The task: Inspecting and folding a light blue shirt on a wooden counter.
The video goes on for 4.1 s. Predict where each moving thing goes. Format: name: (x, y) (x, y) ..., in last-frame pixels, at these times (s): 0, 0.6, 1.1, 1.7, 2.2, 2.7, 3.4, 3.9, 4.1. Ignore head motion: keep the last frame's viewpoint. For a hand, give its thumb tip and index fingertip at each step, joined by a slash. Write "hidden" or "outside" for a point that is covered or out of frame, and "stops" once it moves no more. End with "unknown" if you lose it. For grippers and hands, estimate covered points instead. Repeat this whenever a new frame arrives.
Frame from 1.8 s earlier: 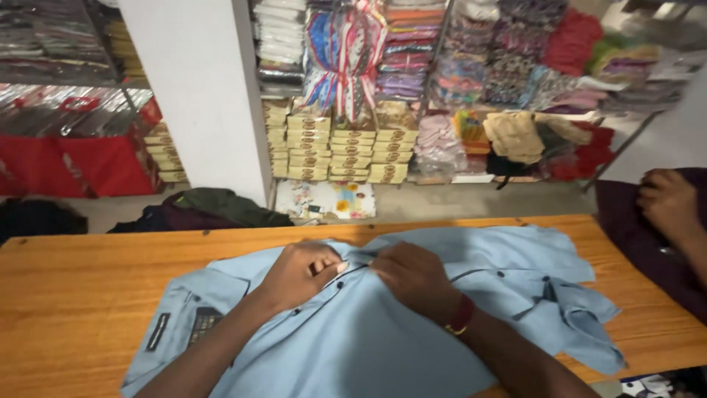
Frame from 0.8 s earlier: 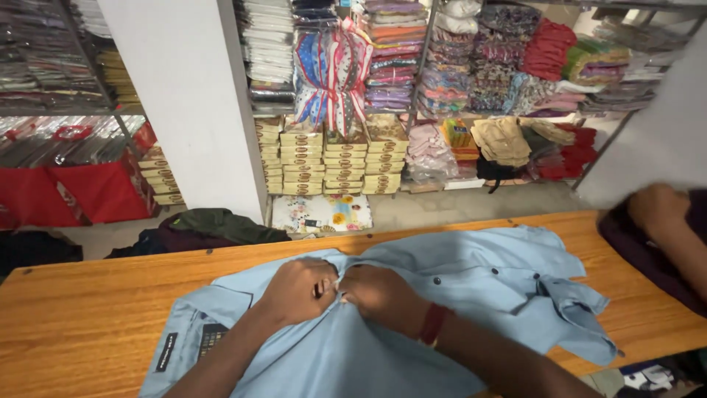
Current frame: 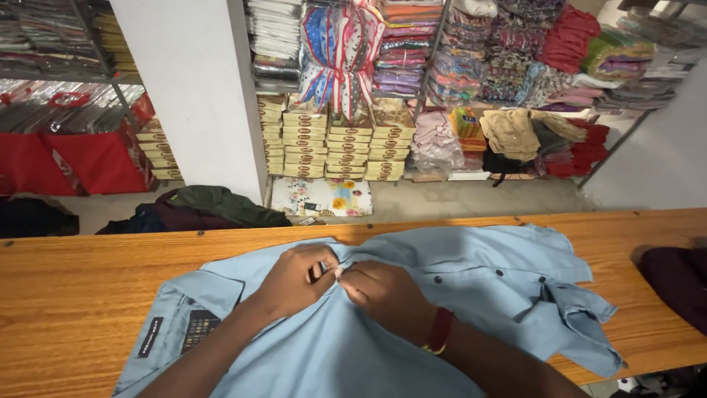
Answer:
left hand: (336, 274)/(332, 271) (334, 274)/(331, 276) (335, 279)/(333, 277) (334, 275)/(333, 276) (328, 285)/(331, 279) (330, 290)/(333, 281) (333, 283)/(333, 279) (335, 271)/(331, 277) (334, 270)/(331, 279)

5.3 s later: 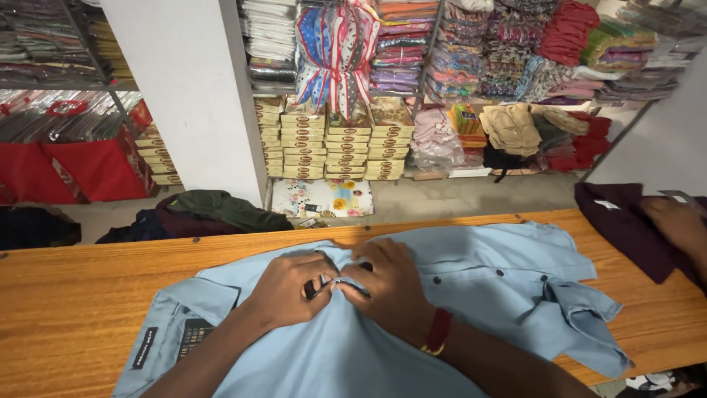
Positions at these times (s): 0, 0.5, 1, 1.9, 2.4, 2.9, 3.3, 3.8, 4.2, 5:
light blue shirt: (355, 318) (354, 317) (352, 319) (351, 315) (350, 318) (346, 334) (325, 345) (326, 334) (332, 323) (326, 324)
left hand: (329, 289)/(332, 280) (328, 288)/(330, 280) (328, 279)/(332, 267) (326, 291)/(331, 278) (325, 289)/(325, 279) (311, 305)/(317, 297) (257, 340)/(269, 322) (341, 296)/(339, 285) (334, 290)/(335, 283) (333, 281)/(331, 280)
right hand: (341, 289)/(346, 273) (339, 286)/(345, 280) (341, 278)/(349, 275) (338, 288)/(344, 279) (335, 288)/(340, 278) (385, 283)/(392, 266) (491, 325)/(492, 302) (474, 272)/(473, 255) (344, 321)/(345, 315) (349, 295)/(345, 291)

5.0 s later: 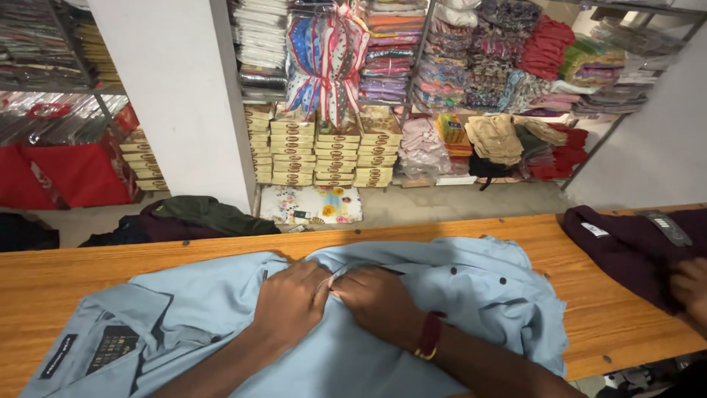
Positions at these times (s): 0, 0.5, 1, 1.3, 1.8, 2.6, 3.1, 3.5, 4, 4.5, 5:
left hand: (327, 284)/(325, 282) (325, 273)/(325, 274) (328, 288)/(331, 279) (327, 294)/(332, 281) (327, 297)/(335, 284) (326, 290)/(333, 282) (327, 286)/(336, 276) (332, 293)/(334, 284) (333, 302)/(335, 290) stops
right hand: (343, 297)/(338, 293) (342, 295)/(343, 289) (343, 293)/(340, 287) (340, 294)/(341, 275) (340, 290)/(347, 285) (342, 294)/(346, 288) (347, 287)/(353, 282) (342, 292)/(351, 287) stops

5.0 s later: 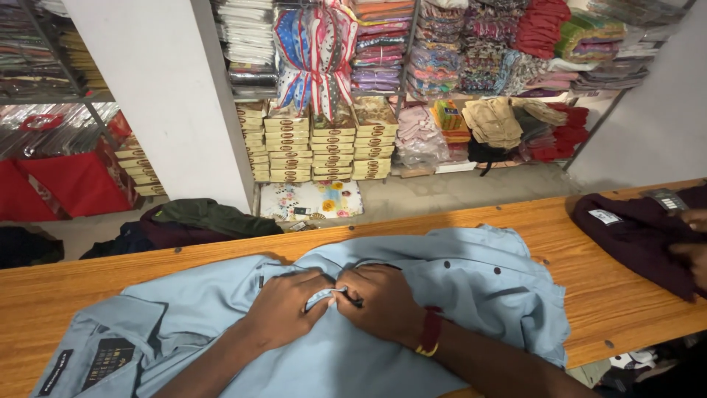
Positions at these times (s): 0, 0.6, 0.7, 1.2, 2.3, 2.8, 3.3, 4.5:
light blue shirt: (317, 323) (318, 326) (318, 324) (308, 326) (280, 339) (294, 332) stops
left hand: (329, 303)/(328, 292) (332, 298)/(330, 288) (332, 296)/(329, 286) (286, 333)/(297, 318) (349, 295)/(339, 275) (331, 280)/(332, 276) (336, 279)/(335, 275) (334, 287)/(343, 275)
right hand: (338, 295)/(344, 291) (337, 294)/(345, 286) (339, 293)/(346, 286) (438, 307)/(439, 277) (352, 283)/(360, 277) (347, 300)/(346, 289) (350, 292)/(349, 283) (348, 286)/(354, 277)

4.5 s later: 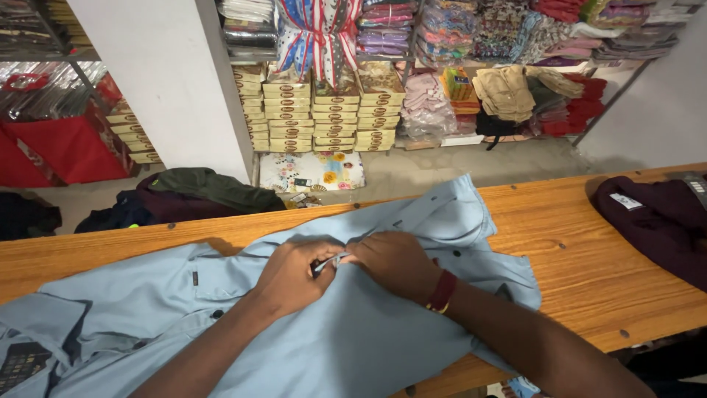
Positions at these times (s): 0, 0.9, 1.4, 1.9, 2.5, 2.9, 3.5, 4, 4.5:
light blue shirt: (294, 310) (291, 309) (281, 315) (276, 310) stops
left hand: (333, 265)/(343, 252) (331, 282)/(336, 270) (356, 257)/(331, 255) (368, 243)/(368, 239) (362, 235)/(363, 225) (356, 218)/(351, 214) (366, 241)/(372, 226) (360, 241)/(364, 223) (373, 240)/(369, 232)
right hand: (348, 264)/(354, 255) (357, 271)/(370, 250) (378, 224)/(381, 221) (381, 216)/(384, 211) (382, 269)/(384, 248) (386, 257)/(386, 250) (390, 249)/(395, 242) (385, 239)/(386, 234) (384, 246)/(385, 240)

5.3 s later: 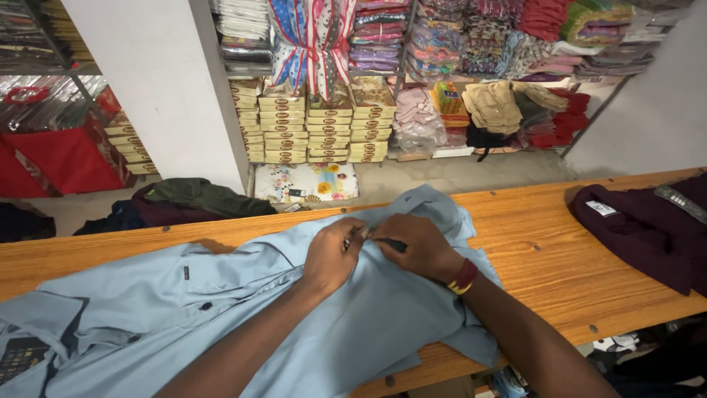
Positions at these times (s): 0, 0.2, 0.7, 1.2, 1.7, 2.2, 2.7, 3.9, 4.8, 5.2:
left hand: (364, 232)/(364, 226) (362, 232)/(364, 227) (367, 239)/(368, 228) (369, 244)/(370, 228) (365, 241)/(372, 230) (365, 241)/(374, 229) (370, 245)/(374, 229) (374, 247)/(375, 230) (368, 254)/(379, 242) (339, 287)/(351, 274)
right hand: (378, 245)/(374, 238) (377, 240)/(378, 232) (378, 239)/(381, 236) (373, 240)/(376, 222) (381, 234)/(387, 228) (383, 233)/(384, 231) (383, 231)/(387, 231) (381, 235)/(390, 233) (384, 249)/(393, 230) (393, 269)/(386, 244)

